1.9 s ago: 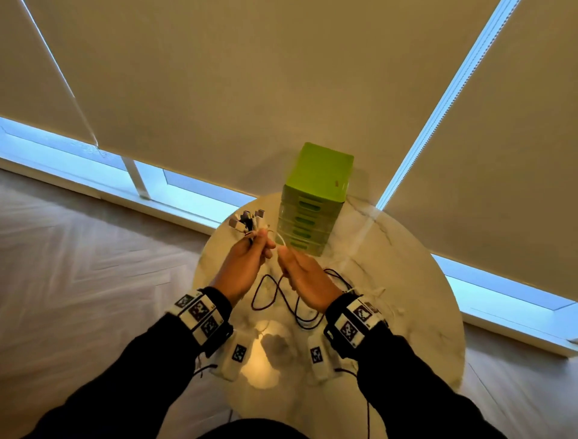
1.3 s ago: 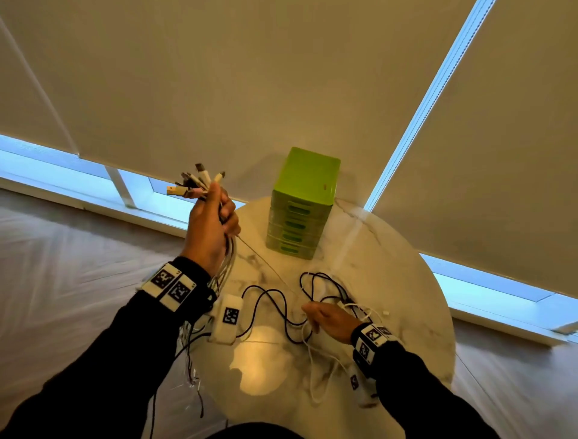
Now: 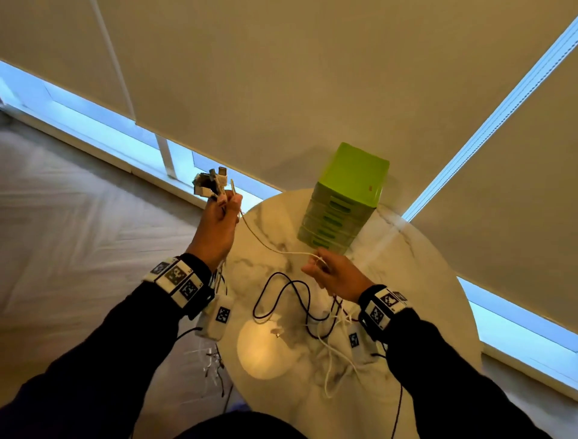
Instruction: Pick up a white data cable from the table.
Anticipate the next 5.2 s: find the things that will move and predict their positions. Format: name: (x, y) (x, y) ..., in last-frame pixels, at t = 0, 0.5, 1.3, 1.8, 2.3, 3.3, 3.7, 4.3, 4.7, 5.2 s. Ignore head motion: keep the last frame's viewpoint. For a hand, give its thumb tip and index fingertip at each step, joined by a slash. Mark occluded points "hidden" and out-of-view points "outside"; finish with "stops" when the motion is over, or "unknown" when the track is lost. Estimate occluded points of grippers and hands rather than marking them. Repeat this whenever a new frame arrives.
bundle of data cables: (217, 208) (134, 246) (117, 282) (127, 268) (101, 266) (156, 252) (197, 217) (242, 275) (289, 283) (280, 279)
white data cable: (307, 255) (203, 282) (131, 298) (140, 280) (179, 260) hidden hidden hidden hidden hidden
left hand: (239, 193)/(239, 210) (156, 213)/(163, 227) (116, 241)/(133, 252) (117, 239)/(142, 241) (77, 222)/(100, 234) (175, 319)/(173, 319) (184, 290)/(182, 293) (241, 247)/(262, 256) (317, 263)/(308, 293) (304, 246)/(296, 264)
right hand: (304, 265)/(312, 272) (213, 283)/(214, 294) (133, 305)/(139, 285) (137, 279)/(138, 263) (182, 294)/(190, 292) (136, 242)/(147, 251) (175, 209)/(188, 218) (238, 270)/(256, 270) (257, 330)/(270, 330) (275, 319)/(278, 295)

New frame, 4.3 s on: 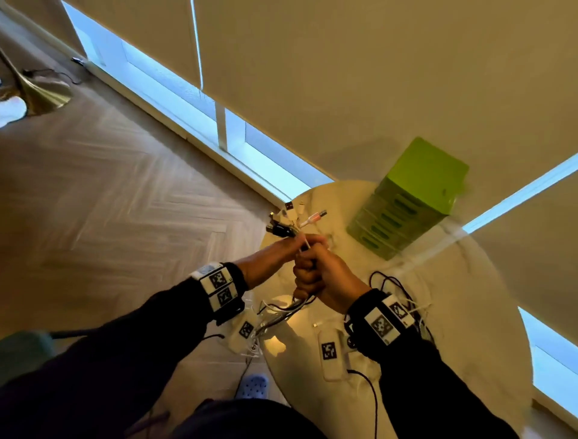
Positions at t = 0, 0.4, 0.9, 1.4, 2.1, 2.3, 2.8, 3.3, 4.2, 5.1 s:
bundle of data cables: (303, 262) (353, 281) (337, 274) (377, 272) (379, 270) (399, 268) (381, 269) (399, 288) (362, 228) (376, 244)
white data cable: (401, 312) (401, 312) (401, 312) (379, 356) (397, 339) (415, 339) (417, 331) (405, 369) (392, 347) (428, 299)
left hand: (308, 234)/(322, 246) (386, 266)/(372, 296) (368, 244)/(356, 261) (400, 266)/(397, 280) (400, 261)/(408, 270) (429, 266)/(435, 264) (402, 239)/(413, 245) (431, 277)/(435, 288) (376, 179)/(388, 200) (398, 212)/(394, 237)
right hand: (300, 257)/(317, 261) (312, 322)/(325, 325) (322, 311)/(326, 287) (407, 314)/(411, 303) (423, 278)/(422, 276) (430, 272)/(429, 271) (431, 293)/(416, 303) (419, 295)/(410, 303) (384, 333)/(378, 344) (420, 293)/(416, 305)

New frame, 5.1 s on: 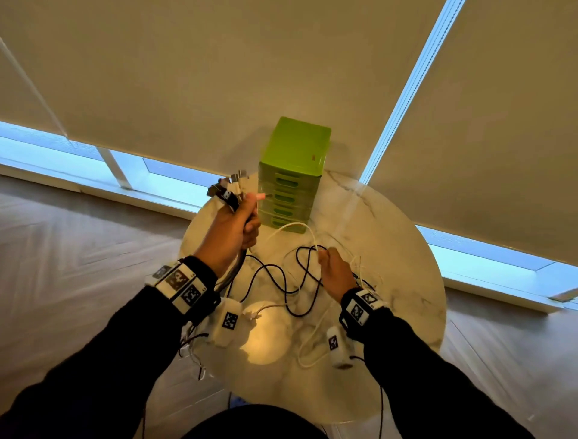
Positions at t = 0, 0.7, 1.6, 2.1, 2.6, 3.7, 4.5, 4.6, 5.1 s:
bundle of data cables: (240, 226) (272, 246) (263, 242) (261, 238) (265, 230) (417, 300) (422, 309) (431, 317) (426, 345)
white data cable: (318, 253) (297, 281) (296, 239) (279, 272) (328, 255) (441, 375) (457, 381) (453, 387) hidden
left hand: (249, 191)/(253, 214) (273, 207)/(290, 210) (276, 210)/(287, 226) (259, 195)/(276, 201) (269, 186)/(282, 194) (447, 263)/(447, 285) (456, 280)/(458, 300) (472, 288)/(469, 311) (483, 325)/(461, 344)
right hand: (320, 251)/(321, 263) (285, 256)/(286, 267) (296, 225)/(293, 240) (274, 272)/(278, 293) (334, 251)/(324, 255) (446, 409)/(446, 392) (448, 408)/(466, 401) (420, 390)/(450, 363) (372, 370)/(394, 383)

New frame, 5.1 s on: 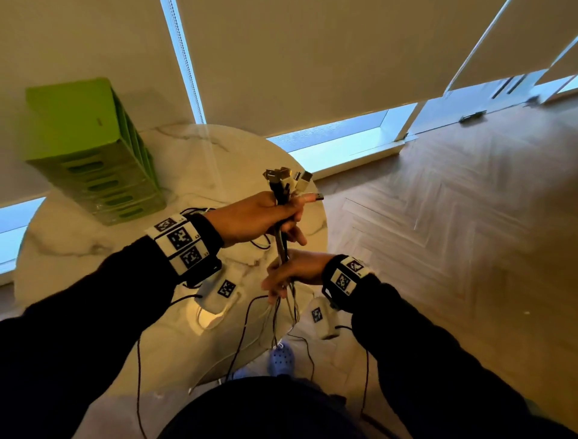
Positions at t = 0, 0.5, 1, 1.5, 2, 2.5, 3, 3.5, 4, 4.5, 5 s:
bundle of data cables: (282, 240) (269, 204) (228, 216) (166, 256) (161, 283) (159, 274) (156, 256) (151, 251) (148, 247) (139, 255) (78, 263)
white data cable: (200, 227) (200, 227) (200, 227) (200, 227) (200, 227) (199, 238) (166, 207) (149, 254) (133, 216) (124, 265) (126, 297)
left hand: (304, 197)/(298, 222) (249, 159)/(262, 162) (220, 153)/(222, 162) (149, 191)/(144, 210) (156, 226)/(146, 245) (154, 222)/(143, 243) (151, 208)/(148, 221) (149, 204)/(141, 214) (135, 196)/(133, 212) (111, 208)/(126, 229) (7, 197)/(37, 225)
right hand: (262, 287)/(279, 285) (324, 222)/(334, 234) (238, 315)/(247, 290) (227, 270)/(234, 280) (235, 273)/(231, 269) (240, 281)/(236, 281) (190, 174)/(185, 178) (162, 235)/(164, 250) (170, 201)/(173, 219) (150, 250)/(168, 267) (198, 284)/(221, 297)

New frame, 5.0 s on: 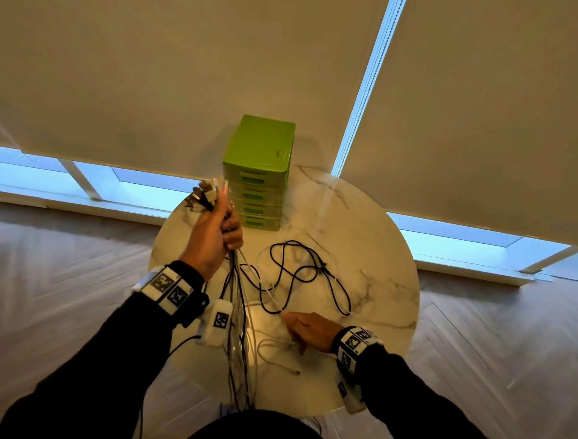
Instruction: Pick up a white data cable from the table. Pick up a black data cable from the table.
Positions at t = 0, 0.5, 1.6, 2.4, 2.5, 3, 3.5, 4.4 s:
bundle of data cables: (230, 253) (244, 262) (208, 249) (274, 255) (303, 258) (399, 285) (430, 316) (443, 318)
white data cable: (282, 315) (294, 267) (295, 260) (327, 275) (344, 278) (489, 340) (461, 338) hidden
left hand: (221, 189)/(225, 215) (249, 214)/(266, 220) (216, 194)/(224, 202) (307, 231)/(306, 231) (339, 242)/(338, 238) (429, 239)/(434, 253) (463, 281)/(471, 279) (490, 292)/(500, 302)
right hand: (283, 314)/(294, 338) (287, 245)/(292, 261) (302, 263)/(311, 284) (328, 276)/(331, 285) (344, 282)/(340, 271) (476, 360)/(464, 361) (431, 340)/(439, 325) (428, 323)/(437, 296)

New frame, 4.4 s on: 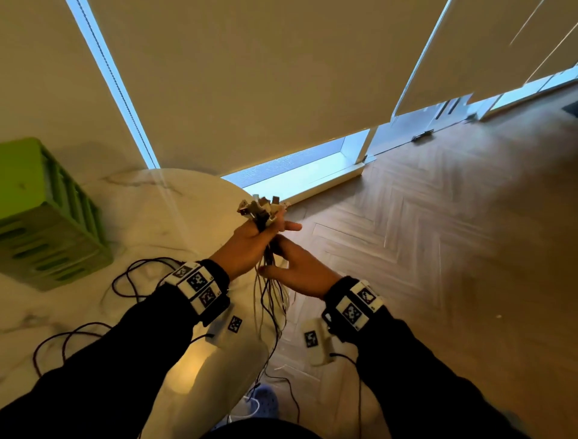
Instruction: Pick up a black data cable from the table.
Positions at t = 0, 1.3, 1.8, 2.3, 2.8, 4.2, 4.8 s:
bundle of data cables: (267, 253) (407, 242) (362, 258) (313, 265) (209, 252) (144, 315) (113, 327)
white data cable: hidden hidden hidden hidden hidden (140, 251) (128, 309)
left hand: (280, 212)/(296, 214) (369, 286)/(355, 279) (373, 239)/(382, 245) (340, 234)/(324, 256) (205, 212)/(202, 215) (136, 266)/(131, 281) (71, 273)/(100, 294)
right hand: (259, 265)/(261, 236) (422, 230)/(423, 239) (356, 244)/(357, 260) (295, 311)/(312, 319) (217, 342)/(226, 306) (149, 255)/(142, 248) (132, 307)/(147, 327)

